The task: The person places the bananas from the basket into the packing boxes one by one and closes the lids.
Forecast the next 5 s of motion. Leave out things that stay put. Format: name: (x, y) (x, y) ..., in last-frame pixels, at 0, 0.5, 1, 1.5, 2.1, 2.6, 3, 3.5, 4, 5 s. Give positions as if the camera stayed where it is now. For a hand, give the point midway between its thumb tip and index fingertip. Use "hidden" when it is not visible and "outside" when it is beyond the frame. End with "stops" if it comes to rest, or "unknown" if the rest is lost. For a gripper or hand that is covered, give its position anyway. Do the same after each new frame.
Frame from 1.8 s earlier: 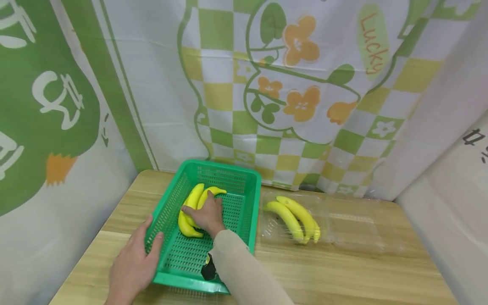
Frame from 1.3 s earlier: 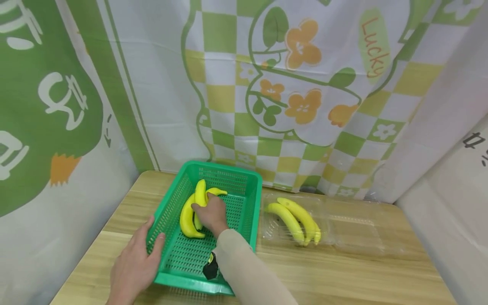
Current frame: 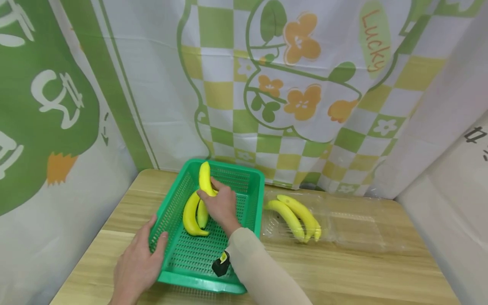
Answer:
yellow banana: (205, 182) (220, 178) (218, 177) (218, 176) (218, 176) (219, 176) (218, 177) (219, 177) (218, 178) (258, 170)
right hand: (199, 182) (213, 178) (212, 178) (212, 177) (213, 176) (213, 176) (213, 176) (213, 177) (212, 178) (251, 171)

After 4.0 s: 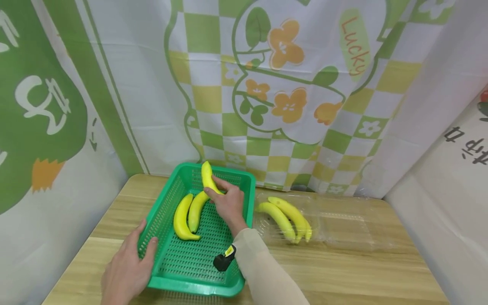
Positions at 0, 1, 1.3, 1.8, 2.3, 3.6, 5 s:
yellow banana: (208, 181) (246, 172) (264, 176) (312, 191) (336, 209) (333, 229) (339, 234)
right hand: (202, 181) (241, 173) (261, 179) (306, 192) (328, 207) (324, 224) (316, 193)

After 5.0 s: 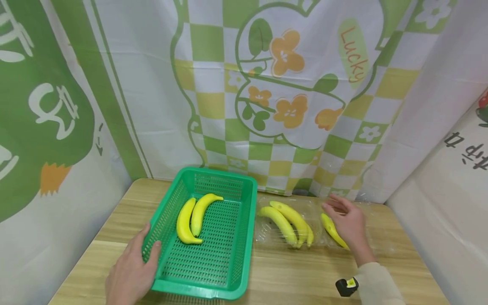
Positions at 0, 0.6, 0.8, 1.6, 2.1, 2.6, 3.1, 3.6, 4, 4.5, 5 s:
right hand: (317, 197) (296, 189) (285, 187) (237, 175) (219, 176) (205, 177) (198, 179) (194, 182) (195, 184) (201, 188) (198, 198)

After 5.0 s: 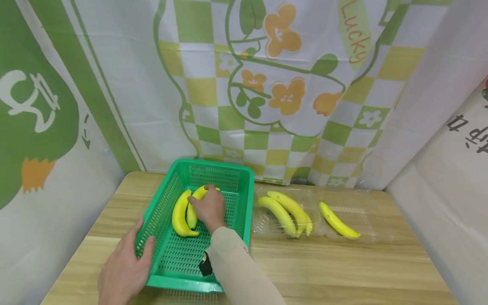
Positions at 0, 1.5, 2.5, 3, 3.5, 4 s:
yellow banana: (194, 202) (187, 189) (187, 183) stops
right hand: (193, 191) (186, 193) (181, 181) stops

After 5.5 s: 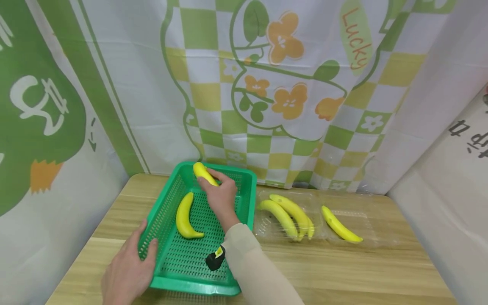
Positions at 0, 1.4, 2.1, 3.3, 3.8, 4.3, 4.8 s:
yellow banana: (206, 176) (275, 182) (335, 204) (356, 219) (356, 221) stops
right hand: (197, 172) (262, 178) (307, 194) (334, 215) stops

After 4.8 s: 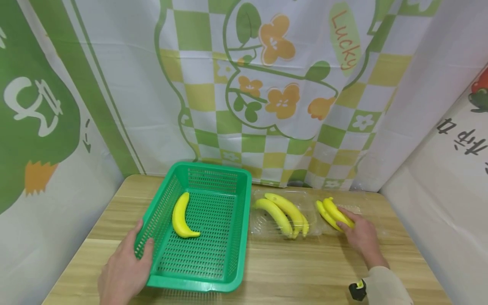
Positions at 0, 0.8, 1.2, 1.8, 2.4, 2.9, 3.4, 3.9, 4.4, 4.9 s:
yellow banana: (336, 213) (337, 213) (338, 213) (345, 219) stops
right hand: (329, 213) (332, 214) (333, 213) (332, 202) (321, 193) (311, 187) (294, 182) (275, 176) (258, 170) (239, 165)

